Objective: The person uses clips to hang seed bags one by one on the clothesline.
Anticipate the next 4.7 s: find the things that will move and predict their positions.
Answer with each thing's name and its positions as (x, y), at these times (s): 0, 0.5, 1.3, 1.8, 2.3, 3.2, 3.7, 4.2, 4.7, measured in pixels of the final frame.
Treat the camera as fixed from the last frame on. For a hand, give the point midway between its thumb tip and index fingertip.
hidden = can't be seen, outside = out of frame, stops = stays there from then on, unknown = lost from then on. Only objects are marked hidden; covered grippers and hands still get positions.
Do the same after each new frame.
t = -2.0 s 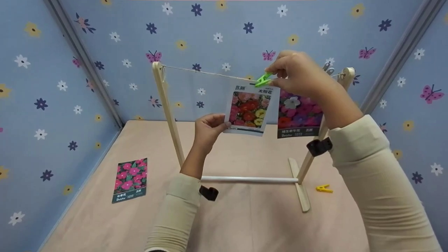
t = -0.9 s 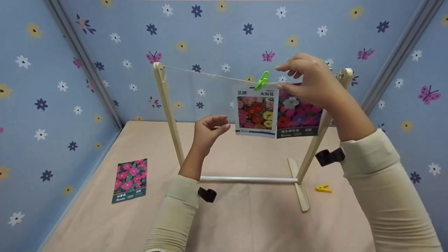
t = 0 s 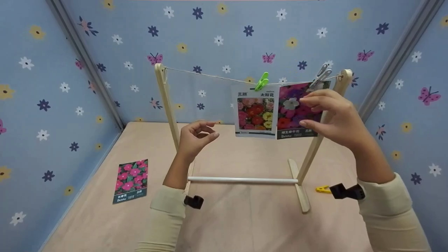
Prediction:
left hand: (211, 126) (204, 133) (182, 145) (169, 151) (155, 161) (128, 177) (119, 181) (114, 188) (117, 192)
right hand: (296, 110) (316, 129) (329, 154) (334, 166) (335, 173) (335, 177) (336, 179) (328, 185) (326, 186)

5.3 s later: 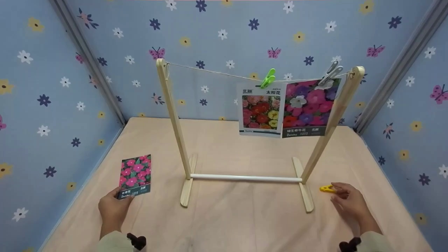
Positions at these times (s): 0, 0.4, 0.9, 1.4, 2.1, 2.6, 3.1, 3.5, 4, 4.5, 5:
dark green seed bag with pink flowers: (135, 176) (147, 178) (150, 179) (150, 177) (153, 178) (152, 176) (154, 175) (153, 174) (149, 171) (153, 169) (164, 166)
yellow clip: (328, 189) (328, 190) (327, 190) (327, 191) (329, 190) (326, 190) (322, 188) (318, 185) (312, 183) (309, 181) (303, 178)
left hand: (122, 188) (129, 190) (133, 189) (134, 187) (131, 187) (131, 186) (134, 186) (131, 185) (130, 184) (134, 182) (145, 178)
right hand: (327, 187) (326, 187) (327, 187) (328, 190) (329, 189) (326, 187) (321, 185) (318, 182) (312, 180) (309, 179) (303, 175)

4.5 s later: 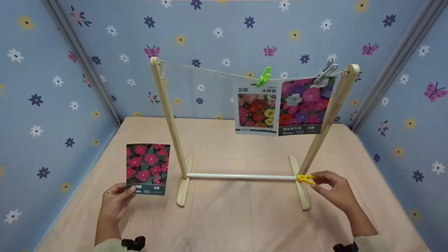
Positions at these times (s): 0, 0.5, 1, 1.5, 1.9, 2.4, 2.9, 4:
dark green seed bag with pink flowers: (148, 169) (159, 166) (171, 164) (184, 154) (189, 142) (193, 129) (191, 117) (196, 103)
yellow clip: (305, 179) (300, 176) (293, 173) (286, 161) (280, 150) (269, 134) (256, 116) (217, 68)
left hand: (130, 182) (140, 178) (150, 173) (159, 162) (164, 154) (169, 145) (167, 134) (172, 122)
right hand: (305, 177) (299, 173) (293, 170) (288, 159) (282, 146) (272, 131) (258, 112) (220, 63)

